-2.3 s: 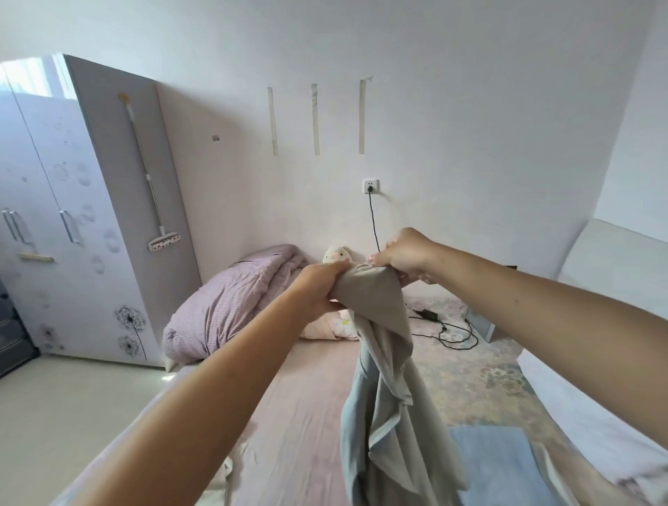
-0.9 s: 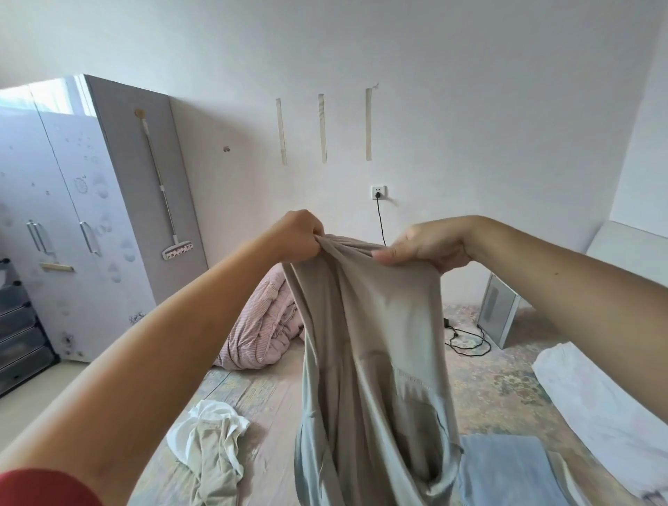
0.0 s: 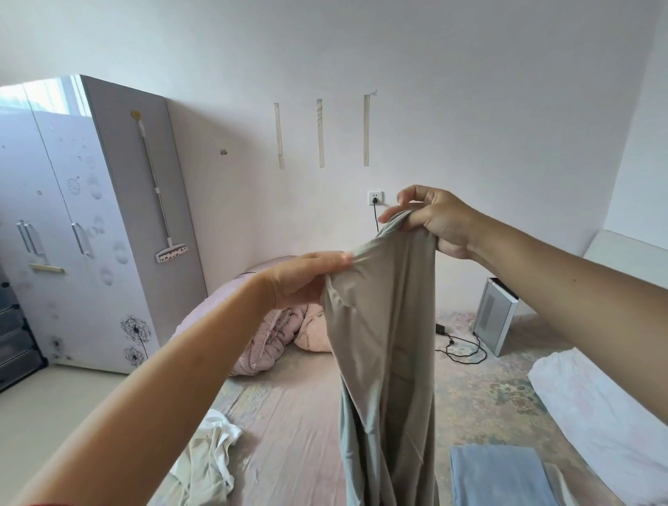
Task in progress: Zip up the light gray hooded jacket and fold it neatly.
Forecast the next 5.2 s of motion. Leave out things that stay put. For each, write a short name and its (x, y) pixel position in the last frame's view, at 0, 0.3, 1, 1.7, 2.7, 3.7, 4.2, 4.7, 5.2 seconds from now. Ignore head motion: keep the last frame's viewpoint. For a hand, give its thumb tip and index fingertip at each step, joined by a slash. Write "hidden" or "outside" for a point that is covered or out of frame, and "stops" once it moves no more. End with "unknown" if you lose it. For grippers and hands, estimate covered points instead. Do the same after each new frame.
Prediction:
light gray hooded jacket: (388, 381) (388, 382) (374, 379) (371, 362) (372, 365) (383, 369) (396, 376) (373, 379) (372, 368)
left hand: (362, 269)/(363, 277) (334, 261)/(328, 248) (327, 203)/(347, 186) (339, 186)/(360, 179) (308, 213)/(320, 206) (315, 228)/(319, 225) (319, 235)/(320, 233) (313, 231)/(316, 228) (290, 210)/(302, 206)
right hand: (402, 230)/(402, 209) (412, 225)/(398, 232) (421, 217)/(413, 207) (379, 264)/(374, 260) (410, 244)/(409, 253) (438, 235)/(435, 242) (434, 261)/(435, 268) (441, 261)/(442, 256) (427, 237)/(422, 233)

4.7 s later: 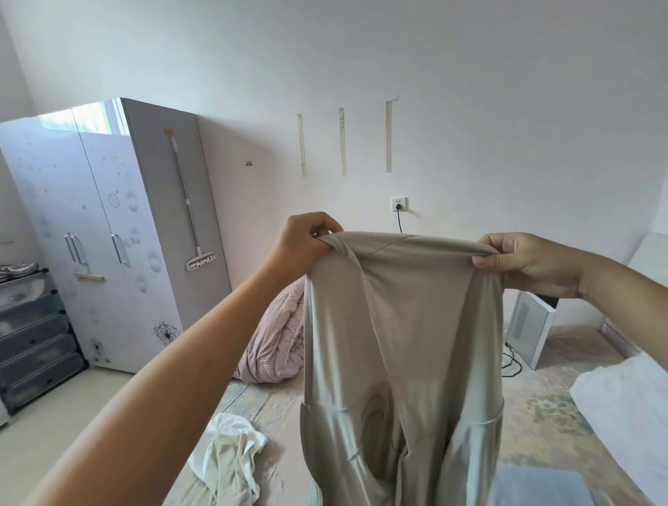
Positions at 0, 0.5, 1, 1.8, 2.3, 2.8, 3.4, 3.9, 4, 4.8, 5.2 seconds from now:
light gray hooded jacket: (403, 396) (402, 385) (415, 396) outside (371, 500) outside outside outside outside outside outside
left hand: (338, 241)/(341, 238) (315, 220)/(328, 216) (321, 226)/(335, 226) (324, 396)/(325, 400) (331, 381)/(329, 387) (352, 433)/(343, 417) outside outside outside outside outside
right hand: (475, 272)/(475, 266) (459, 246)/(453, 241) (499, 228)/(486, 234) (416, 385)/(420, 390) (401, 386)/(402, 391) (382, 427)/(386, 406) outside outside outside outside outside

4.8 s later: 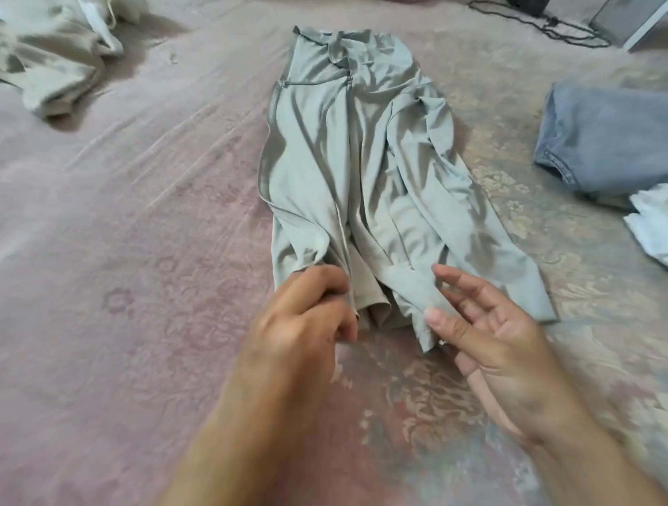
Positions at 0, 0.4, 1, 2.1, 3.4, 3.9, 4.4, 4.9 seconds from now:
light gray hooded jacket: (371, 177) (380, 203) (390, 229) (398, 226) (390, 231) (394, 231) (404, 239) (406, 242)
left hand: (336, 312)/(342, 338) (321, 405)/(339, 415) outside outside outside outside outside outside
right hand: (432, 336)/(428, 277) (453, 381)/(457, 386) outside outside outside outside outside outside

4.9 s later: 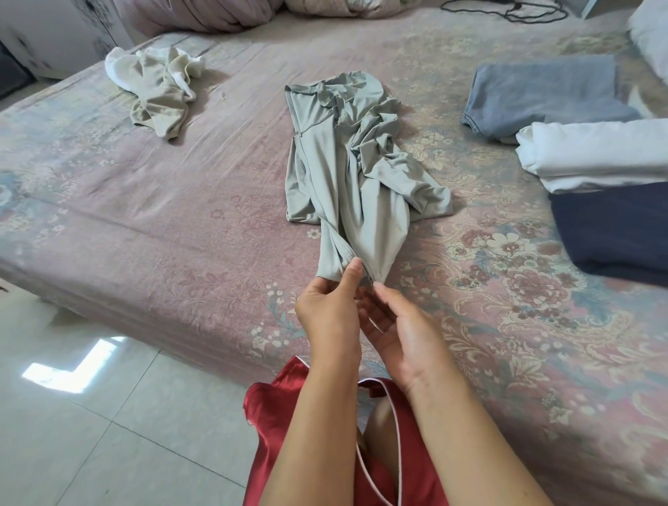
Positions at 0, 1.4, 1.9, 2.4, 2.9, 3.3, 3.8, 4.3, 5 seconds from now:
left hand: (359, 264)/(359, 272) (358, 283)/(355, 294) (363, 293)/(360, 312) (351, 292)/(348, 305) (355, 289)/(358, 305) (356, 295)/(355, 304) (345, 295)/(337, 314) (371, 299)/(359, 319) (347, 285)/(306, 280)
right hand: (369, 287)/(364, 287) (364, 279)/(355, 283) (372, 281)/(367, 292) (362, 286)/(354, 307) (368, 282)/(360, 306) (368, 286)/(366, 302) (360, 291)/(365, 295) (381, 237)/(389, 236) (370, 219)/(373, 223)

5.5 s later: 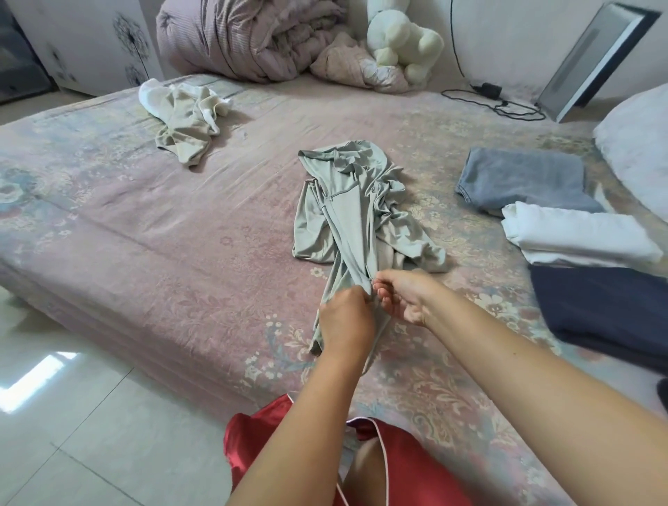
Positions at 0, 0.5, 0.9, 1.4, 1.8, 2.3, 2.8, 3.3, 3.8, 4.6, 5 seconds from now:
light gray hooded jacket: (357, 227) (352, 241) (357, 249) (350, 266) (356, 267) (357, 271) (367, 294) (363, 254) (375, 168) outside hidden
left hand: (364, 298)/(361, 305) (383, 308)/(364, 299) (367, 291)/(365, 297) (380, 310)/(365, 310) (384, 284)/(389, 282) (382, 305)/(380, 311) (342, 205)/(332, 201) (292, 186)/(300, 175) (291, 97)/(301, 86) outside unknown
right hand: (373, 278)/(373, 284) (370, 243)/(366, 254) (378, 270)/(373, 277) (380, 236)/(374, 249) (381, 256)/(379, 268) (382, 272)/(378, 284) (367, 199)/(377, 208) (406, 202)/(398, 198) (447, 122)/(424, 106) outside unknown

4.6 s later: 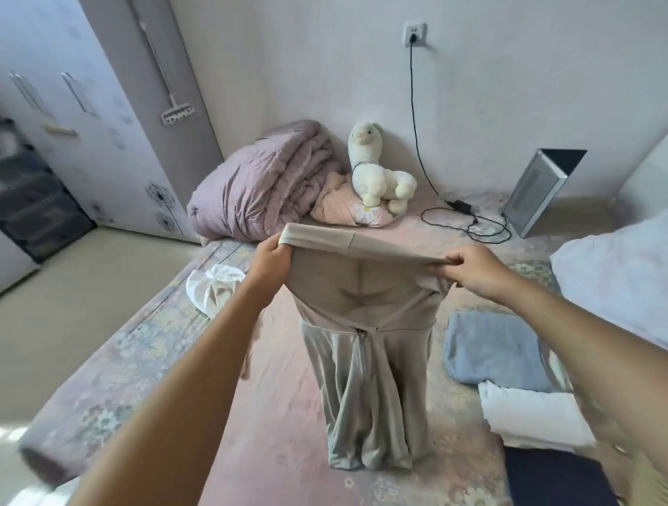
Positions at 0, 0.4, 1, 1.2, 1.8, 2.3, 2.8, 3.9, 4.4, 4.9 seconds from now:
light gray hooded jacket: (367, 344) (357, 292) (370, 245) (363, 242) (320, 235) (300, 248) (316, 273) (341, 375) (353, 395) (353, 418)
left hand: (287, 240)/(305, 240) (229, 129)/(235, 156) outside/(191, 33) outside outside outside (178, 107)/(168, 118) (299, 261)/(293, 264) (326, 281)/(318, 278) (341, 325)/(341, 312)
right hand: (429, 268)/(450, 279) (478, 124)/(477, 127) outside outside/(490, 1) outside outside (355, 93)/(360, 108) (372, 267)/(373, 271) (374, 289)/(381, 286) (354, 322)/(361, 312)

